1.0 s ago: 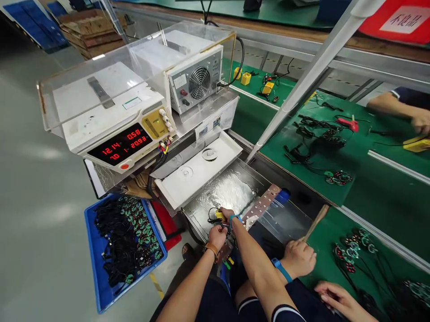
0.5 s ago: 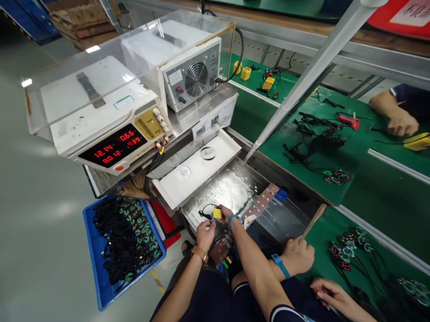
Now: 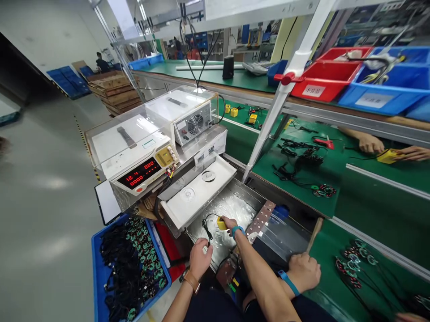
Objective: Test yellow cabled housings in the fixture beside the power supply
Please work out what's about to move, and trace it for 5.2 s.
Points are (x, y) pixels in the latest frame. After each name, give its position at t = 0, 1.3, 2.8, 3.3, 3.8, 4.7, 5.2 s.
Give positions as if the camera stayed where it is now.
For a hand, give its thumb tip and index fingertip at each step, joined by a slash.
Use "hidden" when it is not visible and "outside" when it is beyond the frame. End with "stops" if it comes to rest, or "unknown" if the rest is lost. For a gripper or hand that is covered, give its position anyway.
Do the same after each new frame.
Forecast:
yellow plastic housing: hidden (221, 222) hidden hidden (5, 176) (80, 110) (109, 93)
small circuit board with black cable: (208, 228) (211, 256) hidden hidden outside (78, 113) (108, 93)
left hand: (211, 245)/(211, 249) (210, 275)/(213, 280) unknown

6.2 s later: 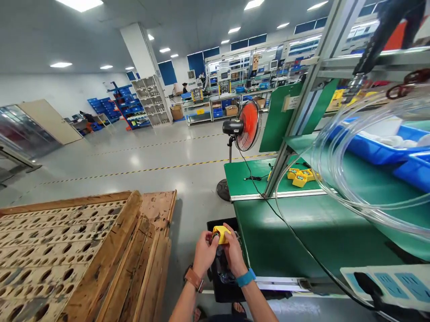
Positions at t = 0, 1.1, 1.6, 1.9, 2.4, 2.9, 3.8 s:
yellow plastic housing: (220, 234) (226, 227) (224, 185) (224, 175) (226, 176) (225, 174) (220, 174)
small circuit board with black cable: (213, 237) (220, 237) (224, 199) (228, 195) (230, 195) (230, 195) (219, 189)
left hand: (216, 235)/(215, 236) (227, 233)/(223, 235) (223, 194)/(224, 202) (226, 188)/(229, 195) (229, 187)/(232, 196) (229, 185)/(232, 195) (219, 186)/(219, 192)
right hand: (225, 231)/(223, 224) (232, 228)/(229, 228) (231, 194)/(234, 195) (233, 187)/(236, 188) (232, 189)/(235, 187) (232, 189)/(235, 187) (227, 186)/(227, 191)

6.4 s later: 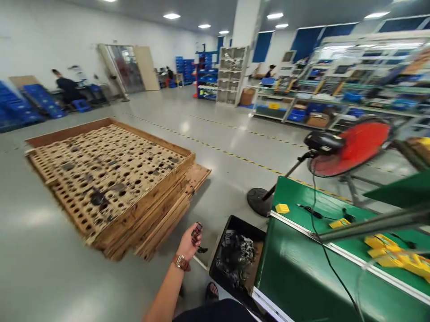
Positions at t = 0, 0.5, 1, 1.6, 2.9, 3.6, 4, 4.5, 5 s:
small circuit board with black cable: (197, 233) (139, 302) outside outside outside outside outside outside outside
black air blow gun: hidden (175, 304) outside outside outside outside outside outside outside
left hand: (197, 220)/(198, 225) (134, 292)/(137, 295) outside outside outside outside outside outside outside

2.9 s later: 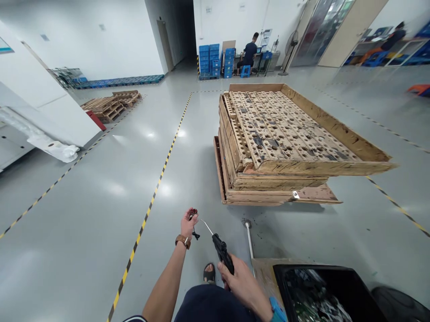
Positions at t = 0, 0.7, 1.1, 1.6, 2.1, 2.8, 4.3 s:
left hand: (197, 214)/(191, 209) (192, 206)/(190, 209) (194, 210)/(193, 207) (198, 214)/(197, 207) (193, 208)/(197, 209) (200, 216)/(198, 210) (200, 218)/(199, 211)

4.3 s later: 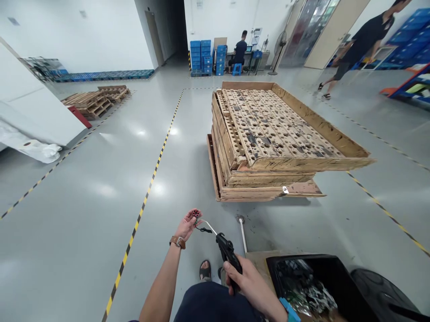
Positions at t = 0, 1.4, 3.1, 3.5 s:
left hand: (195, 218)/(194, 210) (185, 211)/(190, 210) (192, 210)/(190, 206) (197, 215)/(193, 208)

